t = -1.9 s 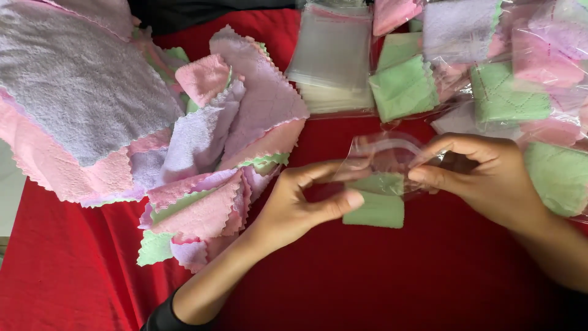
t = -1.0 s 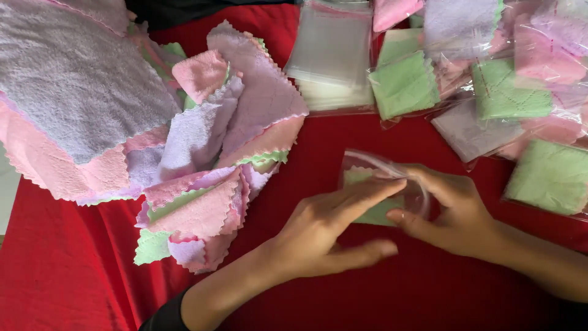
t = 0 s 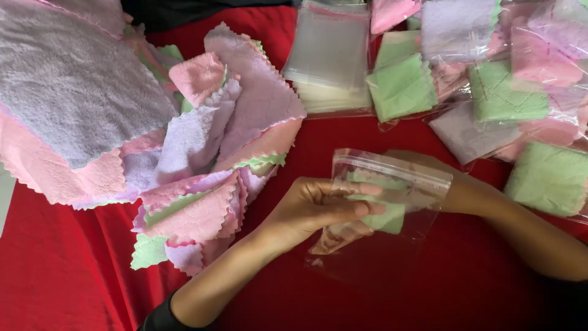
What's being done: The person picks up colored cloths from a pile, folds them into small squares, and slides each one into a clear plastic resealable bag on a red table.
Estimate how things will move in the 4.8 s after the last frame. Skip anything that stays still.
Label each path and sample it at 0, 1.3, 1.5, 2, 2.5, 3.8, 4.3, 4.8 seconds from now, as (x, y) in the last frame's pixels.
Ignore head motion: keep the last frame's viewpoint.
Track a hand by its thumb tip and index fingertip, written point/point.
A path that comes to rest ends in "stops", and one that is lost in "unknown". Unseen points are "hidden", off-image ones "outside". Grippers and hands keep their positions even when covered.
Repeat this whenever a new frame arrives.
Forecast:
folded green cloth: (378, 202) (430, 170) (428, 182) (428, 172) (420, 201) (385, 219) (358, 159) (357, 166)
clear plastic resealable bag: (379, 216) (381, 208) (371, 220) (369, 213) (373, 221) (335, 237) (313, 127) (338, 157)
left hand: (365, 215)/(380, 191) (375, 228)/(389, 195) (370, 220)/(385, 197) (367, 210)/(387, 196) (373, 214)/(382, 225) (350, 186)/(375, 182) (353, 178)/(350, 156) (385, 211)/(374, 175)
right hand: (391, 175)/(375, 158) (445, 189)/(468, 86) (444, 190)/(442, 99) (441, 180)/(438, 102) (433, 208)/(412, 129) (405, 202)/(391, 172) (373, 176)/(370, 157) (375, 187)/(375, 180)

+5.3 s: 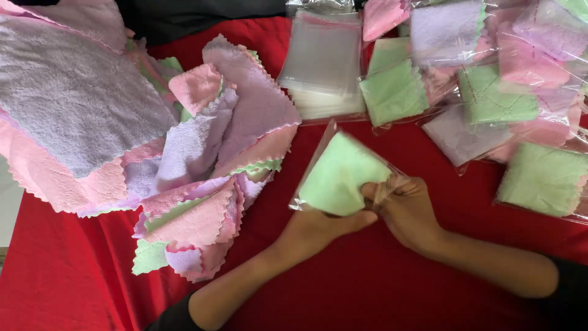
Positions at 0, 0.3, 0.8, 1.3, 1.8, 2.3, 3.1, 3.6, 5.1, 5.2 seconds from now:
folded green cloth: (342, 175) (347, 163) (356, 205) (365, 190) (350, 176) (347, 180) (354, 178) (347, 189) (460, 3) (451, 14)
clear plastic resealable bag: (342, 172) (367, 165) (386, 192) (372, 164) (343, 160) (339, 153) (349, 161) (343, 166) (480, 6) (468, 19)
left hand: (380, 217)/(369, 186) (375, 229)/(386, 223) (355, 201)/(353, 187) (333, 180)/(336, 181) (326, 172)/(303, 131) (347, 194)/(338, 154) (328, 169)/(312, 147) (331, 176)/(320, 166) (368, 224)/(362, 172) (368, 223)/(362, 171)
right hand: (368, 190)/(368, 200) (379, 168)/(381, 171) (407, 200)/(388, 194) (399, 163)/(394, 152) (378, 144)/(390, 108) (351, 188)/(341, 153) (375, 148)/(374, 139) (366, 166)/(358, 157) (508, 58)/(539, 6) (494, 56)/(516, 11)

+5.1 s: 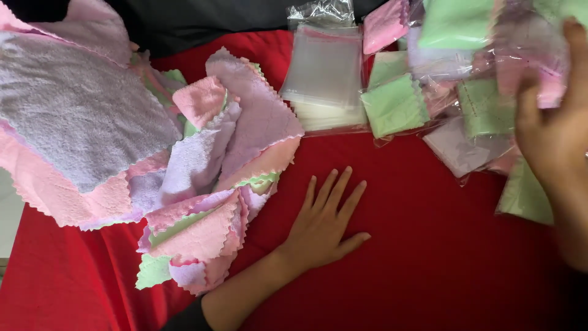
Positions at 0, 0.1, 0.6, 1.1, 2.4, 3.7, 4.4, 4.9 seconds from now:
folded green cloth: (458, 20) (449, 31) (462, 31) (473, 36) stops
clear plastic resealable bag: (478, 24) (466, 35) (485, 34) (490, 38) stops
lilac and pink two-sided cloth: (257, 114) (257, 114) (257, 114) (257, 114) (209, 99) (352, 256) (371, 216) (370, 204)
left hand: (371, 235)/(365, 184) (371, 234)/(365, 183) (370, 234)/(364, 185) (372, 234)/(364, 184) (163, 115)/(177, 133) (331, 201)/(341, 189) (270, 194)/(274, 202) (307, 243)/(320, 244)
right hand: (506, 73)/(534, 25) (492, 71)/(512, 29) (540, 59)/(525, 48) (552, 65)/(571, 53) (364, 263)/(341, 225) (391, 259)/(413, 257) (447, 174)/(448, 165) (422, 250)/(422, 249)

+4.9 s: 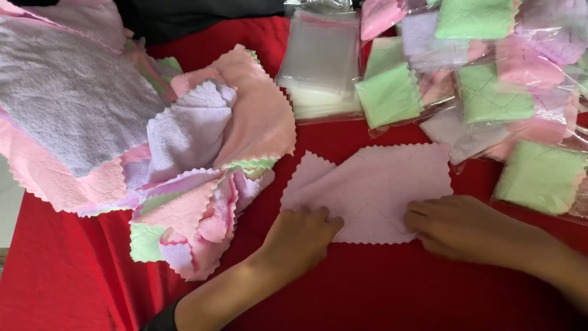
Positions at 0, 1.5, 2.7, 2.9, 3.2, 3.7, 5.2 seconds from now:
lilac and pink two-sided cloth: (372, 195) (366, 221) (397, 223) (398, 222) (401, 222) (403, 223) (375, 224)
left hand: (309, 233)/(322, 234) (361, 227)/(352, 180) (381, 203)/(396, 180) (391, 205)/(403, 178) (410, 214)/(410, 176) (369, 211)/(388, 192) (344, 217)/(346, 181)
right hand: (424, 240)/(424, 239) (372, 226)/(367, 184) (424, 182)/(409, 152) (423, 183)/(411, 153) (425, 183)/(413, 154) (392, 224)/(390, 186) (425, 194)/(436, 177)

